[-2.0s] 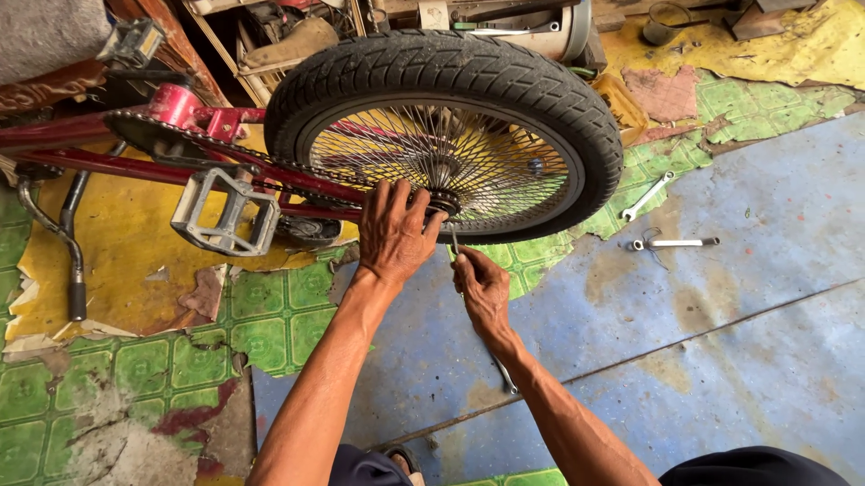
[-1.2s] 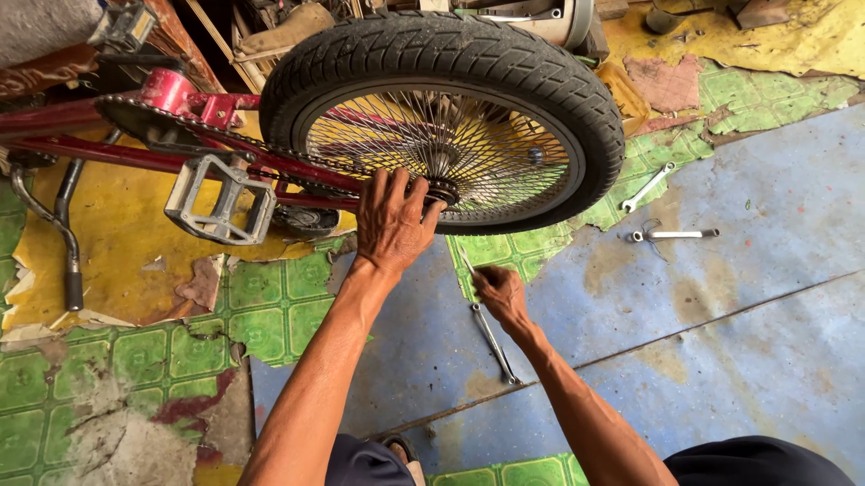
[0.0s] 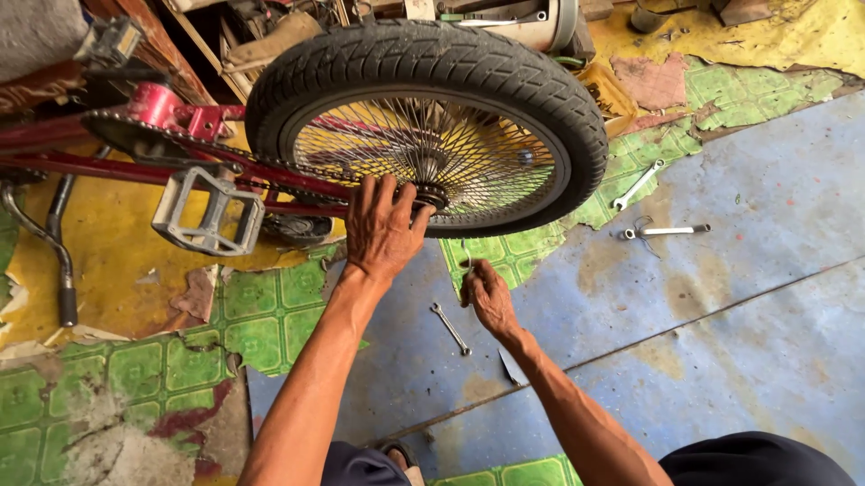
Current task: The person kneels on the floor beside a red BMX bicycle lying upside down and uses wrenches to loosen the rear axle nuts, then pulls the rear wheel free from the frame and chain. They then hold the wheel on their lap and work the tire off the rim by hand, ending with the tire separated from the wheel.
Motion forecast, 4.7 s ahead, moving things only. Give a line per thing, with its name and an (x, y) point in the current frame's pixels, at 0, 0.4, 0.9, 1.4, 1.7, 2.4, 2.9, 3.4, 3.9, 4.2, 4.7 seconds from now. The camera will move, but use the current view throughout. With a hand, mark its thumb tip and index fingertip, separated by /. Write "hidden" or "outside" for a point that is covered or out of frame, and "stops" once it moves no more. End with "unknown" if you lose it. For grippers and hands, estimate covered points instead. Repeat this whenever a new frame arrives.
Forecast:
long offset ring wrench: (472, 275) (462, 250) (450, 273) (449, 253) (454, 246) (449, 248) (447, 242) (457, 239) stops
right hand: (463, 263)/(452, 257) (460, 245)/(448, 234) (447, 239)/(439, 246) (438, 227)/(440, 214) (441, 219)/(443, 230) (442, 205)/(442, 221) (438, 197)/(441, 206) (436, 198)/(434, 206) (436, 200)/(433, 203) (437, 197)/(433, 215) (437, 199)/(438, 209)

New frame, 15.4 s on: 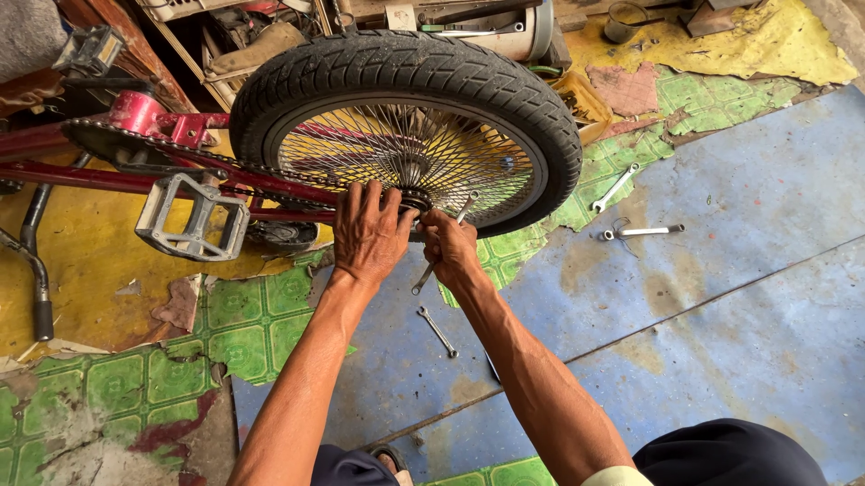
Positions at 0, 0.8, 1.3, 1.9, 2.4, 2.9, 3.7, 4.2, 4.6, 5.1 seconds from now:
left hand: (413, 212)/(392, 199) (414, 212)/(391, 198) (415, 211)/(392, 199) (414, 212)/(392, 199) (401, 207)/(389, 200) (409, 227)/(387, 222) (413, 223)/(401, 220) stops

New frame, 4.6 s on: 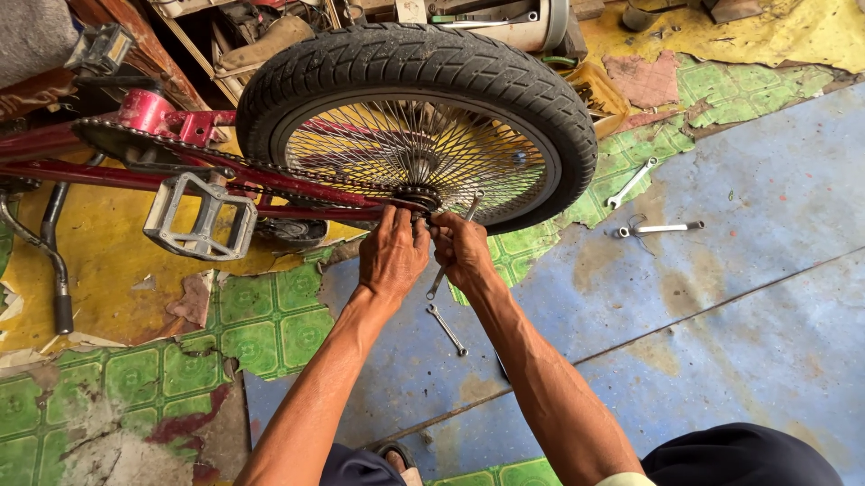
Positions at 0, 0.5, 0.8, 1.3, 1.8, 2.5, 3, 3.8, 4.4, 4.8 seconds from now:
long offset ring wrench: (456, 246) (455, 248) (457, 245) (456, 245) (460, 250) (459, 244) (458, 248) (456, 256) (452, 249) (474, 341)
left hand: (421, 222)/(409, 215) (421, 221)/(409, 214) (421, 222)/(408, 219) (422, 221)/(408, 214) (421, 221)/(408, 219) (422, 221)/(407, 220) (420, 223)/(407, 221) (419, 225)/(407, 217) (418, 225)/(391, 208) (416, 219)/(387, 208)
right hand: (432, 208)/(432, 219) (434, 205)/(433, 215) (432, 204)/(428, 215) (432, 205)/(430, 212) (438, 203)/(434, 214) (427, 201)/(428, 215) (431, 205)/(431, 218) (424, 213)/(422, 212) (420, 215)/(420, 214) (455, 277)/(452, 286)

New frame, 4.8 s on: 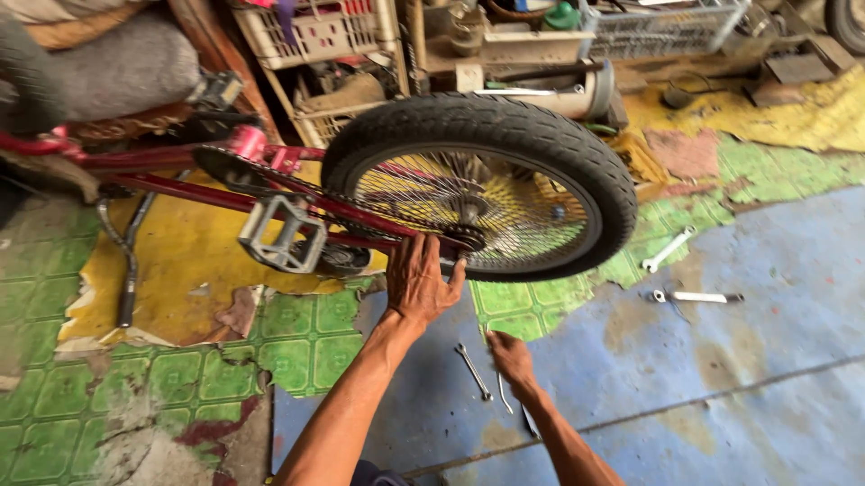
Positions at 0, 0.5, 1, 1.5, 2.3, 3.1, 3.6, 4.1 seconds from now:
long offset ring wrench: (500, 385) (467, 381) stops
BMX rear wheel with black tire: (478, 190) (478, 190) (472, 183) (485, 182) (464, 184) (411, 181) (435, 184) (433, 183)
bicycle crank with silver pedals: (283, 234) (283, 234) (283, 234) (283, 234) (283, 234) (267, 224) (231, 201) (199, 185)
left hand: (459, 258)/(434, 245) (376, 204)/(382, 216) (394, 214)/(389, 233) (435, 243)/(434, 226) (230, 158)/(261, 151) (215, 146)/(240, 124) (215, 145)/(210, 99) (207, 138)/(209, 120)
right hand: (488, 318)/(484, 326) (710, 237)/(661, 228) (646, 209)/(621, 196) (593, 209)/(612, 182) (600, 204)/(619, 180) (454, 149)/(453, 82) (393, 144)/(398, 101) (380, 151)/(374, 98)

